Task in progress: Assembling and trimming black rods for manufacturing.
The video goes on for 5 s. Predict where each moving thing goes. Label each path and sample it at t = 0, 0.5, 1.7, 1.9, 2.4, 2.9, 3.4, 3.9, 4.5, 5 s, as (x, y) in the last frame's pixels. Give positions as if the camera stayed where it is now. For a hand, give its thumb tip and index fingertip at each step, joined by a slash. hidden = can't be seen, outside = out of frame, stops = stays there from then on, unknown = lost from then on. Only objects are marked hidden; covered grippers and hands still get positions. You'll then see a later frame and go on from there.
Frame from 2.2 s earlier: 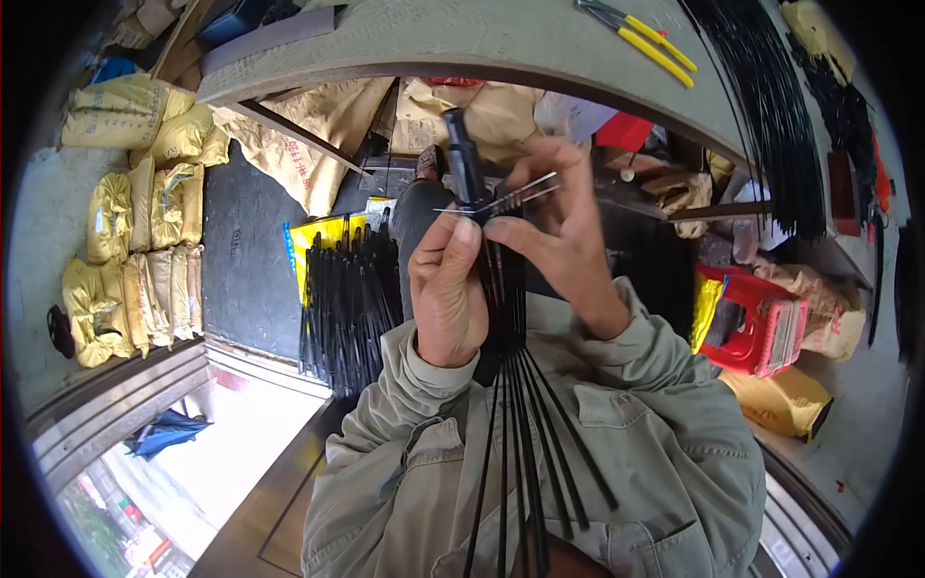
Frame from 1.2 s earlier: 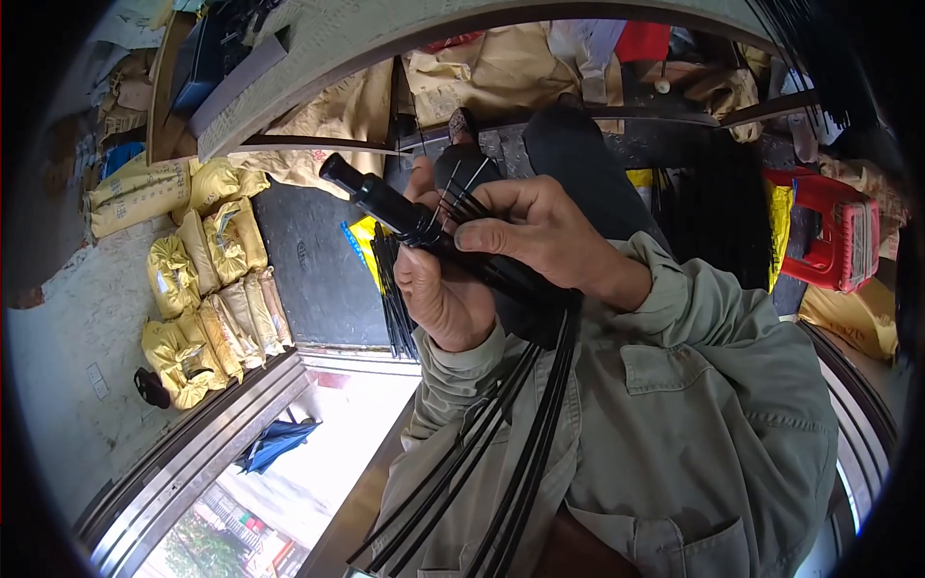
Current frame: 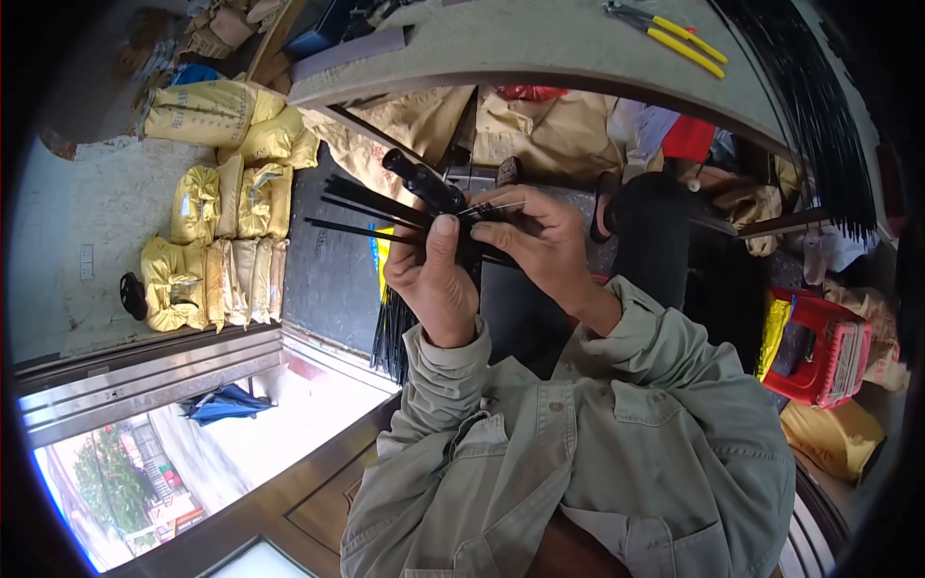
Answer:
black umbrella rib bundle with plastic runner and tie wire: (451, 224) (442, 238) (444, 243) (441, 245) (441, 245) (438, 246) (435, 255) (431, 256) (453, 242) (455, 244)
left hand: (447, 218)/(426, 190) (428, 239)/(413, 212) (451, 240)/(432, 212) (428, 238)/(419, 211) (423, 237)/(419, 213) (413, 255)/(437, 219) (418, 266)/(436, 224) (429, 256)/(443, 224) (461, 250)/(462, 219) (470, 255)/(467, 224)
right hand: (477, 234)/(483, 213) (463, 238)/(470, 221) (456, 248)/(472, 225) (459, 254)/(466, 233) (459, 244)/(465, 233) (460, 258)/(467, 240) (468, 265)/(470, 251) (473, 271)/(478, 246) (495, 258)/(499, 230) (501, 258)/(504, 237)

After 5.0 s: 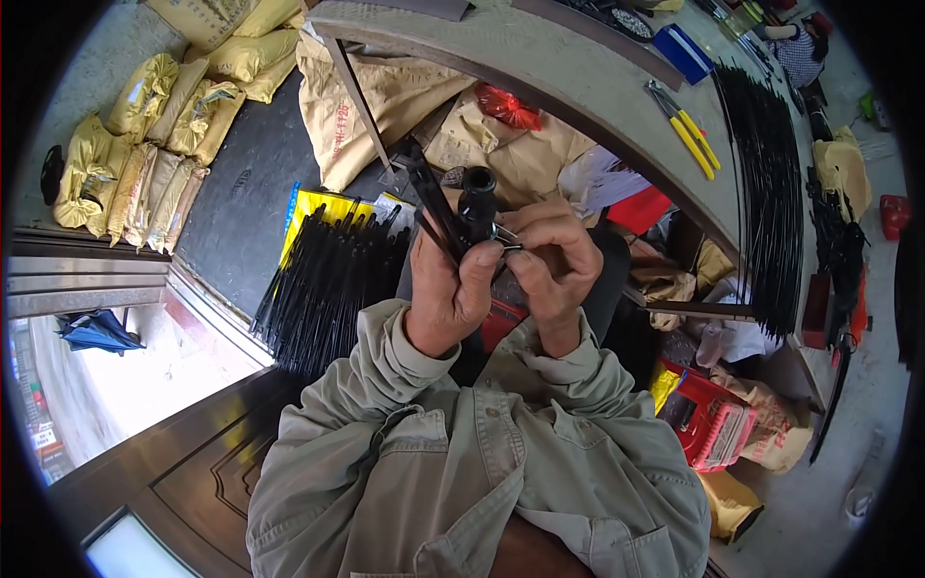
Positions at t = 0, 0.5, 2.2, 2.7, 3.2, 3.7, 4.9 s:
black umbrella rib bundle with plastic runner and tie wire: (465, 224) (458, 224) (408, 226) (397, 243) (400, 236) (395, 237) (395, 157)
left hand: (482, 241)/(483, 209) (488, 241)/(478, 215) (452, 240)/(434, 202) (385, 241)/(420, 211) (377, 234)/(425, 213) (392, 246)/(425, 220) (358, 144)/(410, 126)
right hand: (508, 256)/(519, 237) (504, 258)/(515, 236) (469, 251)/(482, 232) (438, 262)/(448, 249) (434, 255)/(439, 241) (425, 267)/(446, 243) (432, 177)/(433, 169)

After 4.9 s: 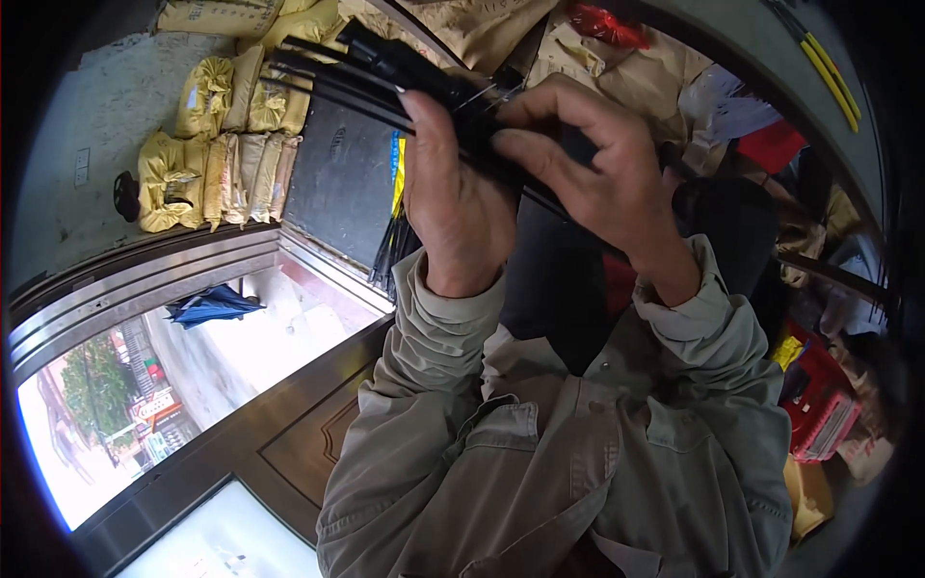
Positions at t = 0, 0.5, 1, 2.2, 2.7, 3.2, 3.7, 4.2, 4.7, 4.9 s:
black umbrella rib bundle with plastic runner and tie wire: (451, 116) (500, 94) (542, 28) (422, 88) (429, 107) (617, 216) (648, 259) (639, 277) (630, 218) (632, 203)
yellow-handled end-cutting pliers: (818, 61) (818, 61) (818, 61) (818, 61) (818, 61) (809, 42) (849, 127) (783, 190) (776, 235) (797, 234)
left hand: (390, 114)/(461, 71) (431, 55)/(503, 36) outside (351, 100)/(455, 69) (459, 102)/(470, 89) (656, 212)/(647, 189) (690, 257)/(689, 241) (692, 267)/(693, 249) (676, 236)/(677, 208) (677, 229)/(679, 200)
right hand: (511, 132)/(512, 120) (534, 106)/(538, 90) (556, 32)/(559, 20) (463, 119)/(493, 78) (471, 125)/(496, 93) (821, 62)/(830, 61) (827, 164)/(818, 161) (706, 267)/(713, 244) (793, 224)/(808, 203) (810, 202)/(827, 182)

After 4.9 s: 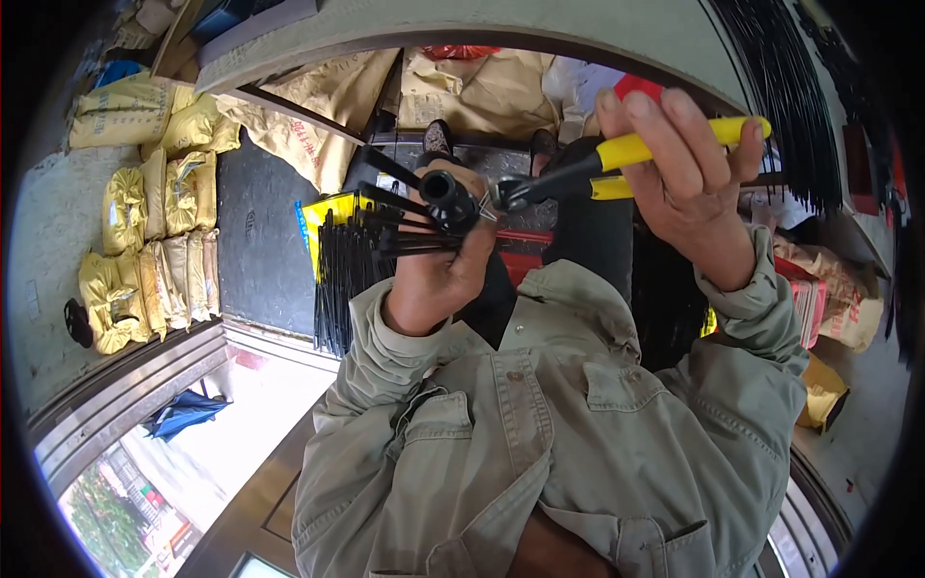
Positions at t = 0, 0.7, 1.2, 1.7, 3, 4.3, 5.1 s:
black umbrella rib bundle with plastic runner and tie wire: (439, 214) (449, 228) (465, 288) (455, 272) (385, 267) (373, 249) (376, 264)
yellow-handled end-cutting pliers: (600, 171) (555, 216) (587, 299) (578, 256) (477, 140) (524, 195) (533, 263)
left hand: (491, 217)/(475, 195) (492, 230)/(472, 204) (521, 329)/(537, 250) (517, 304)/(522, 226) (459, 253)/(383, 156) (449, 230)/(360, 138) (467, 304)/(471, 223)
right hand: (609, 136)/(608, 110) (603, 184)/(603, 178) (626, 315)/(610, 244) (626, 297)/(606, 224) (442, 259)/(438, 183) (536, 181)/(533, 155) (606, 320)/(552, 264)

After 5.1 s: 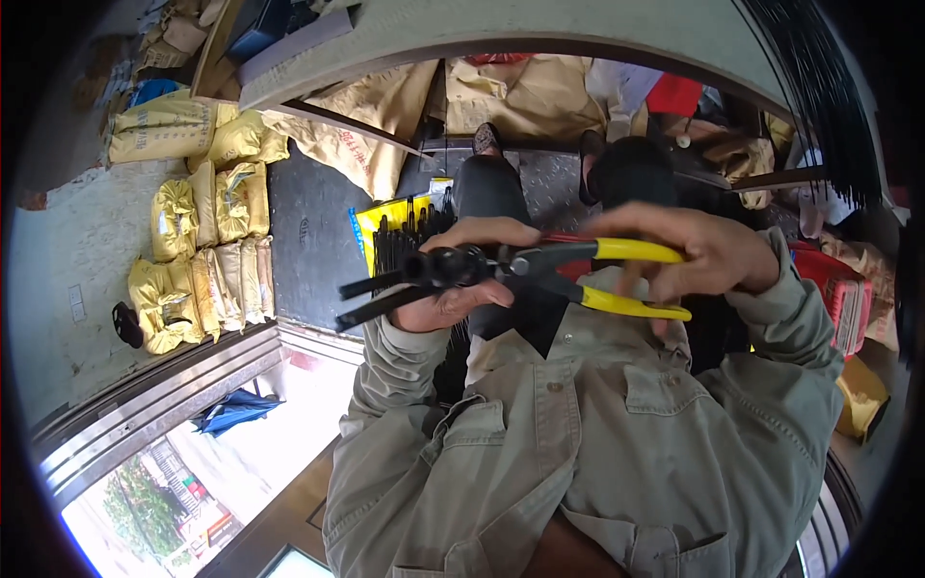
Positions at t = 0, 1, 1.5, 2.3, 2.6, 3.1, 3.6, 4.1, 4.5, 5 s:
black umbrella rib bundle with plastic runner and tie wire: (437, 275) (443, 199) (409, 205) (434, 205) (443, 199) (411, 202) (466, 212) (476, 238) (465, 245) (425, 245)
yellow-handled end-cutting pliers: (585, 275) (569, 243) (550, 211) outside outside outside (577, 106) (611, 135) (619, 153) (579, 217)
left hand: (523, 312)/(527, 233) (393, 206)/(504, 177) (372, 219)/(462, 186) (408, 202)/(463, 178) (431, 200)/(481, 180) (405, 197)/(450, 170) (480, 219)/(491, 183) (492, 253)/(485, 200) (482, 263)/(481, 204) (438, 263)/(478, 209)
right hand: (656, 329)/(606, 272) (624, 271)/(622, 304) (577, 236)/(581, 215) outside outside outside (505, 195)/(503, 193) (532, 234)/(518, 223) (508, 237)/(504, 213) (631, 218)/(601, 198)

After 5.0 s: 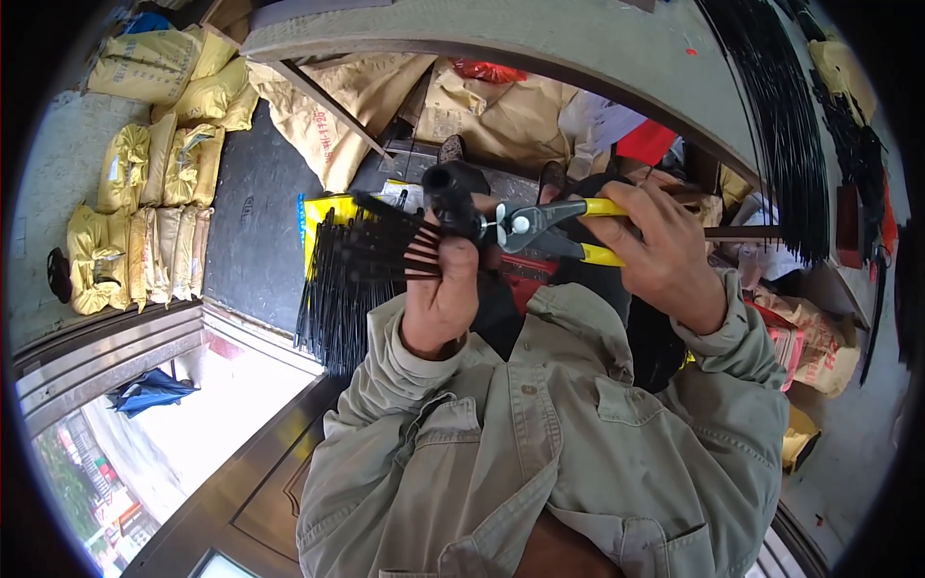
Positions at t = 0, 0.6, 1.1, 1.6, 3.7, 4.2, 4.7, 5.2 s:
black umbrella rib bundle with plastic runner and tie wire: (441, 224) (449, 234) (435, 252) (430, 214) (498, 199) (433, 133) (480, 97) (636, 120)
yellow-handled end-cutting pliers: (575, 230) (587, 211) (618, 246) (621, 166) (661, 39) stops
small black plastic notched cap: hidden hidden hidden hidden hidden hidden (469, 17) (652, 86)
left hand: (462, 242)/(493, 202) (465, 244)/(493, 196) (428, 265)/(501, 223) (454, 207)/(486, 189) (476, 171)/(483, 148) (437, 135)/(444, 133) (495, 105)/(485, 69) (656, 136)/(641, 97)
right hand: (620, 239)/(601, 216) (621, 221)/(613, 192) (642, 291)/(614, 269) (615, 207)/(613, 174) (511, 187)/(517, 165) outside (489, 15)/outside (677, 92)/(662, 76)

